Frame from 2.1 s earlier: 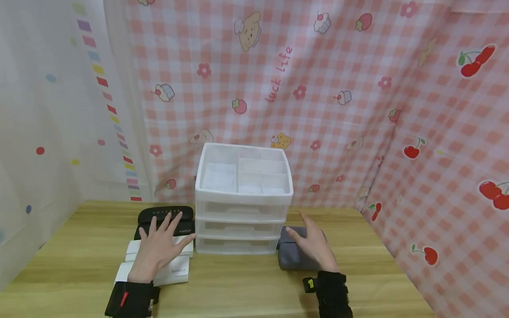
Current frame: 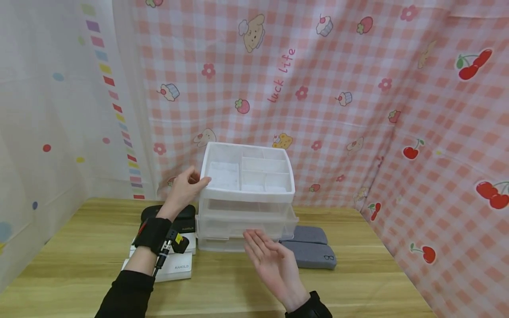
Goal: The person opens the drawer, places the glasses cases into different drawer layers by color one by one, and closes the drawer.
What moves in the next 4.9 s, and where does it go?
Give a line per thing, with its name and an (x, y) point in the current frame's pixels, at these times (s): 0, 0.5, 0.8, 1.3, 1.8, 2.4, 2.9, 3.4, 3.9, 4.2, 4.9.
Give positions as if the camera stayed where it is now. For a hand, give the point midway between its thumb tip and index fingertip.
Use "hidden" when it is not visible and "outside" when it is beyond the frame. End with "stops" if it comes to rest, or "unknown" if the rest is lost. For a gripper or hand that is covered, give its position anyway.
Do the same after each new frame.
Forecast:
clear plastic drawer: (247, 222) (247, 234) stops
gray glasses case: (309, 254) (309, 254) (309, 254) (309, 254) (309, 254) (305, 255) (310, 254) (330, 236) (334, 211) (305, 206) (258, 213)
right hand: (259, 230) (261, 250) (259, 254) (277, 271) (301, 251) (300, 249) (306, 251) (324, 232) (327, 210) (299, 206) (257, 212)

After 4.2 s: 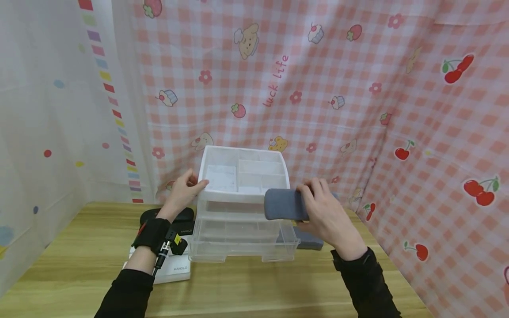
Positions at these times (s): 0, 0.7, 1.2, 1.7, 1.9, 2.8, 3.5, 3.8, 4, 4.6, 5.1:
gray glasses case: (299, 205) (254, 213) (247, 228) (245, 228) (245, 228) (247, 211) stops
right hand: (294, 205) (253, 212) (245, 225) (245, 231) (244, 235) (243, 220) (297, 209) (297, 221) (295, 226) (294, 234) (300, 230)

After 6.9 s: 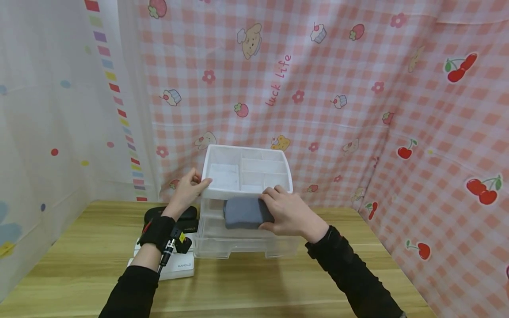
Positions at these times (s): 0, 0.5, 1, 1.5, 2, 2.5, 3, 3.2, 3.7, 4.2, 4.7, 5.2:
clear plastic drawer: (248, 236) (248, 236) (248, 236) (248, 236) (248, 236) (247, 225) (245, 215) (244, 212) stops
gray glasses case: (257, 213) (249, 224) (251, 225) (251, 225) (250, 215) (250, 215) (250, 215) (250, 215) hidden hidden hidden hidden
right hand: (258, 211) (250, 222) (249, 222) (249, 234) (243, 241) (242, 227) (239, 212) (239, 209) (241, 207) (261, 192) (285, 174) (281, 178)

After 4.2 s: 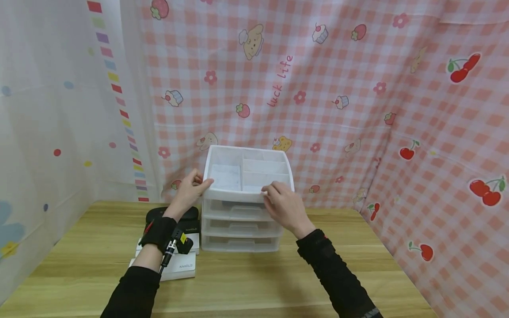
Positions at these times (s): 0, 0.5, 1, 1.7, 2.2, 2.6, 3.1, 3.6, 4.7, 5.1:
left hand: (209, 181) (209, 181) (209, 181) (236, 230) (239, 224) (241, 223) (241, 224) (241, 226) (244, 233) (243, 238)
right hand: (263, 193) (287, 175) (282, 178) unknown

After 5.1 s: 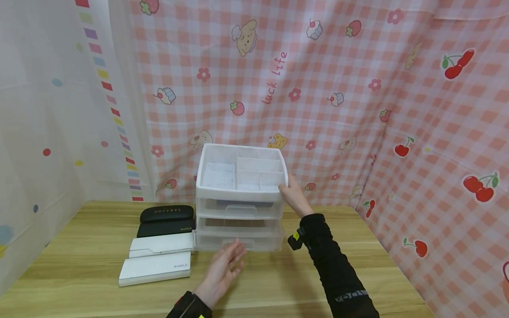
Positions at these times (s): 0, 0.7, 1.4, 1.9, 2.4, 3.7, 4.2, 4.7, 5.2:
clear plastic drawer: (239, 235) (240, 242) (240, 249) stops
left hand: (238, 237) (242, 245) (243, 253) (242, 256) (243, 258) (218, 231) (190, 232) (182, 251) (172, 261)

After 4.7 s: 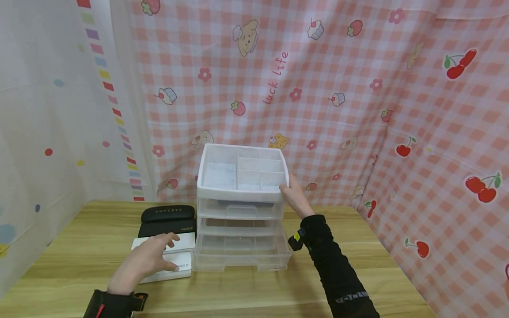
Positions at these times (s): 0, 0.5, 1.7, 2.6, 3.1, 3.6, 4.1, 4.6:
white glasses case with lettering: (157, 269) (158, 268) (157, 269) (148, 249) (145, 232) (161, 224) (187, 220) (213, 220)
left hand: (183, 251) (173, 261) (171, 265) (165, 243) (162, 226) (177, 219) (201, 217) (225, 217)

